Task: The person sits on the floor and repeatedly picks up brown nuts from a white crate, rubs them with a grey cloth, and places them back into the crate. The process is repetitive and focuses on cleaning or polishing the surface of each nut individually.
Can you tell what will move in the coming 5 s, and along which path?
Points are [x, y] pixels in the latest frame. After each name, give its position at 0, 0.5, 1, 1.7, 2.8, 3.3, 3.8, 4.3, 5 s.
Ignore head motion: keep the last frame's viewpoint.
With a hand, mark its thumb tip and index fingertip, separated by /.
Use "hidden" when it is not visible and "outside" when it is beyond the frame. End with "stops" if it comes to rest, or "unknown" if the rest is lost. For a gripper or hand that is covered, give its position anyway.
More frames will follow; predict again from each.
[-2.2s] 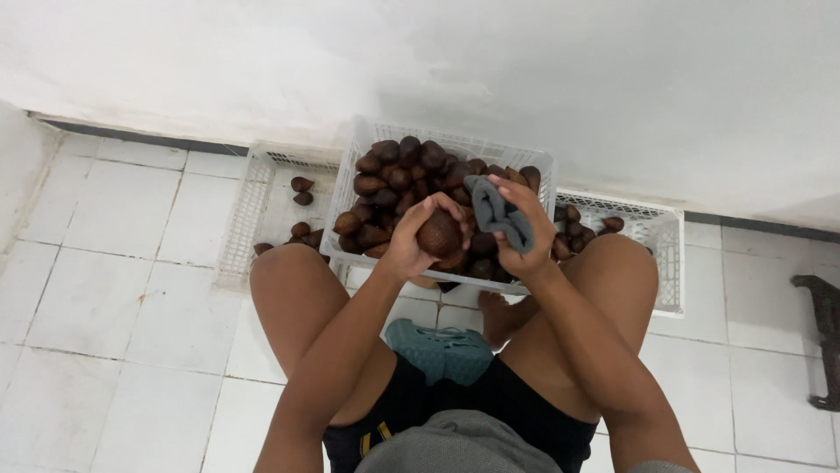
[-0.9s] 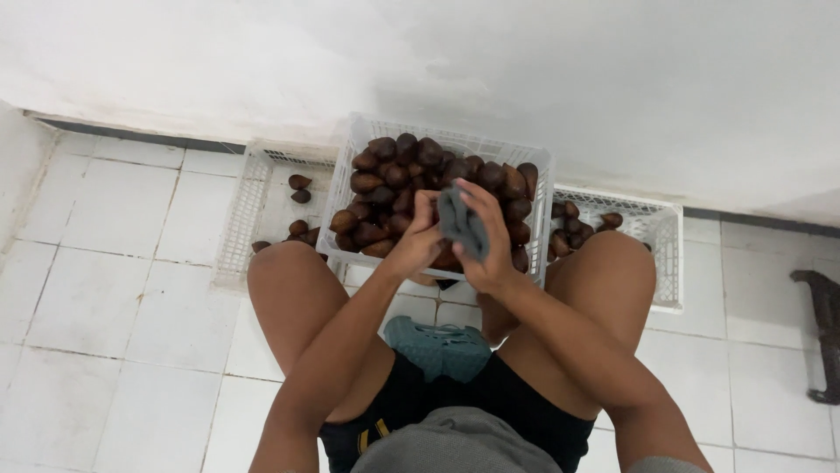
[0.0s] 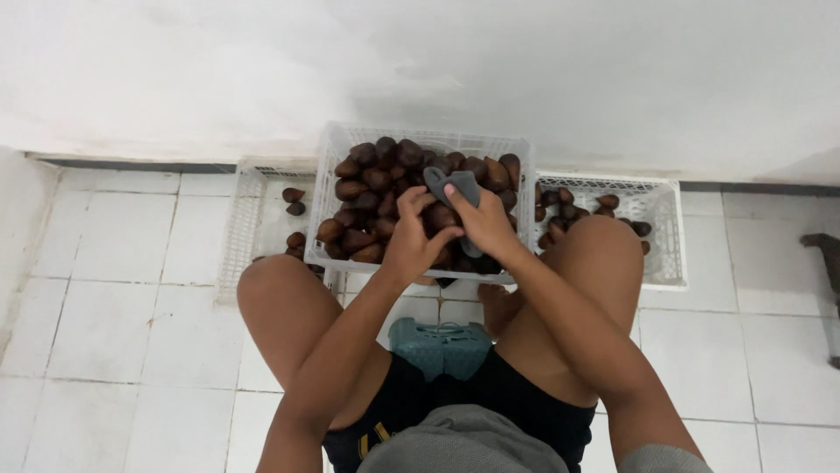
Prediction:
grey cloth: [455, 193] [466, 232] [457, 199] [466, 217] [477, 213] [483, 214] [486, 215] [469, 203] [489, 200]
round dark brown salak fruit: [442, 217] [446, 207] [430, 201] [445, 220] [462, 216] [460, 209] [463, 208] [451, 222] [445, 201]
left hand: [461, 225]/[426, 189] [441, 208]/[439, 180] [449, 210]/[429, 175] [448, 238]/[440, 210] [457, 231]/[467, 204] [456, 229]/[446, 188] [458, 228]/[440, 183] [452, 233]/[454, 203] [444, 217]/[435, 179]
right hand: [449, 186]/[448, 193] [473, 178]/[448, 197] [451, 200]/[460, 170] [466, 178]/[457, 184] [490, 175]/[461, 186] [490, 166]/[471, 178] [487, 171]/[475, 181] [461, 190]/[457, 196] [478, 220]/[489, 166]

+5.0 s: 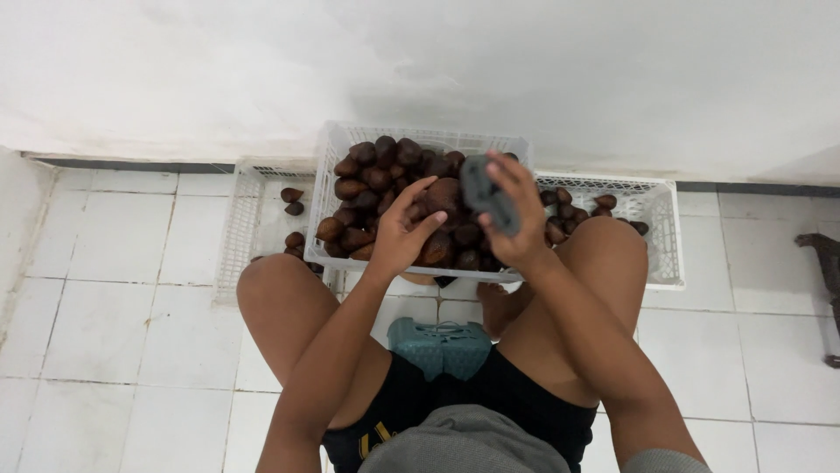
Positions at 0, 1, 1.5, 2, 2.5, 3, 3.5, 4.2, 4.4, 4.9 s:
grey cloth: [488, 196] [479, 219] [488, 199] [470, 225] [477, 212] [467, 199] [447, 215] [445, 223] [450, 223] [458, 206]
round dark brown salak fruit: [444, 198] [448, 209] [439, 200] [444, 203] [450, 213] [429, 211] [406, 214] [420, 227] [422, 224] [383, 208]
left hand: [443, 214]/[434, 177] [450, 223]/[442, 184] [439, 214]/[423, 184] [444, 220]/[429, 186] [453, 233]/[439, 191] [436, 229]/[420, 190] [414, 233]/[392, 201] [419, 244]/[416, 215] [421, 243]/[417, 213] [384, 215]/[379, 194]
right hand: [477, 216]/[488, 162] [476, 183]/[473, 190] [495, 165]/[487, 182] [473, 181]/[463, 191] [464, 189]/[467, 188] [444, 203]/[461, 178] [446, 182]/[438, 184] [434, 189]/[436, 193] [443, 191]/[438, 197] [474, 196]/[461, 190]

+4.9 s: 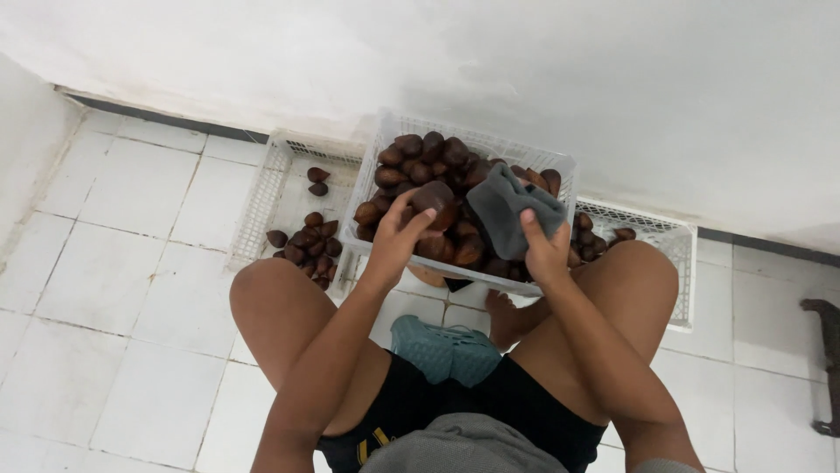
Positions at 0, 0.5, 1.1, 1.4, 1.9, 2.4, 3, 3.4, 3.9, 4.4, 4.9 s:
grey cloth: [509, 213] [438, 214] [300, 210] [291, 210] [342, 252] [338, 229] [316, 212] [521, 204] [626, 202] [609, 189] [493, 196]
round dark brown salak fruit: [432, 202] [416, 224] [277, 217] [274, 206] hidden hidden hidden hidden [339, 204] stops
left hand: [433, 209]/[427, 188] [426, 223]/[413, 199] [228, 206]/[249, 215] [205, 198]/[220, 210] [197, 173]/[209, 177] [200, 160]/[209, 156] [217, 162]/[231, 139] [373, 164]/[377, 162] [472, 236]/[468, 209] [479, 215]/[479, 191] [480, 200]/[488, 187]
right hand: [528, 206]/[513, 198] [413, 254]/[428, 187] [273, 234]/[291, 194] [262, 196]/[294, 199] [325, 236]/[342, 251] [303, 230]/[314, 235] [313, 207]/[330, 195] [514, 203]/[536, 189] [619, 189]/[642, 182] [604, 177]/[622, 166] [481, 211]/[491, 169]

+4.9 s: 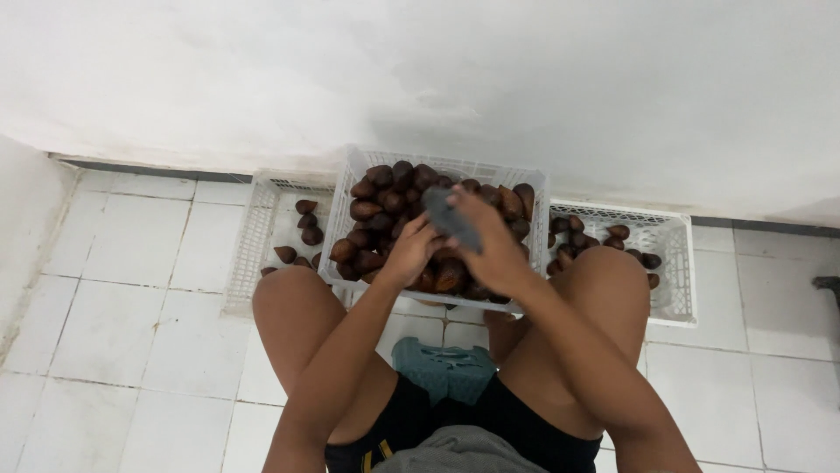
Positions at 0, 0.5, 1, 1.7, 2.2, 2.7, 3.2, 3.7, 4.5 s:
grey cloth: [451, 218] [487, 206] [448, 225] [468, 218] [459, 213] [449, 219] [448, 221] [454, 220] [466, 220]
left hand: [446, 219]/[455, 205] [431, 216]/[442, 205] [435, 230]/[432, 214] [429, 224]/[439, 206] [433, 219]/[440, 207] [441, 219]/[440, 203] [435, 223]/[446, 210] [450, 229]/[447, 211] [438, 220]/[446, 209]
right hand: [441, 235]/[447, 191] [506, 195]/[494, 192] [443, 218]/[438, 210] [472, 205]/[460, 203] [456, 219]/[452, 225] [450, 231]/[452, 197] [448, 233]/[452, 192] [453, 230]/[453, 197] [467, 219]/[458, 216]

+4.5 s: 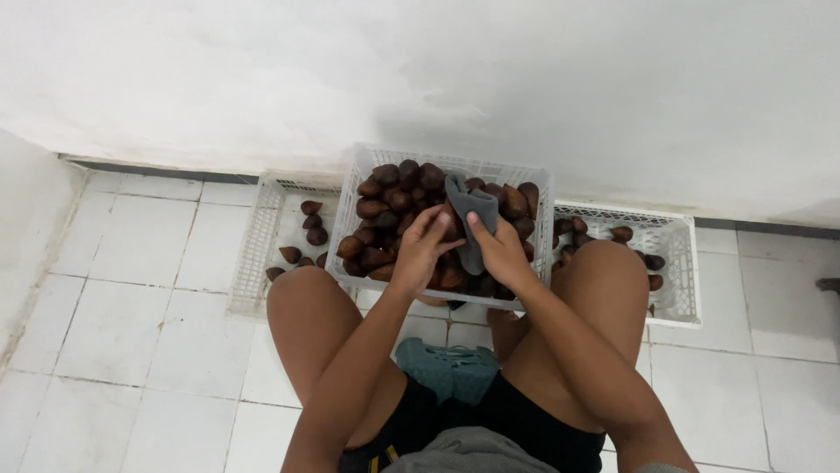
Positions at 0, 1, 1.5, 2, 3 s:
pointed reddish-brown salak fruit: [449, 223] [451, 219] [456, 218] [436, 236] [461, 227]
left hand: [446, 214]/[453, 204] [443, 219]/[447, 199] [457, 223]/[452, 200] [449, 230]/[452, 221] [477, 234]/[468, 210]
right hand: [474, 214]/[465, 212] [481, 200]/[471, 206] [483, 198]/[465, 210] [456, 241]/[455, 196] [483, 207]/[472, 193]

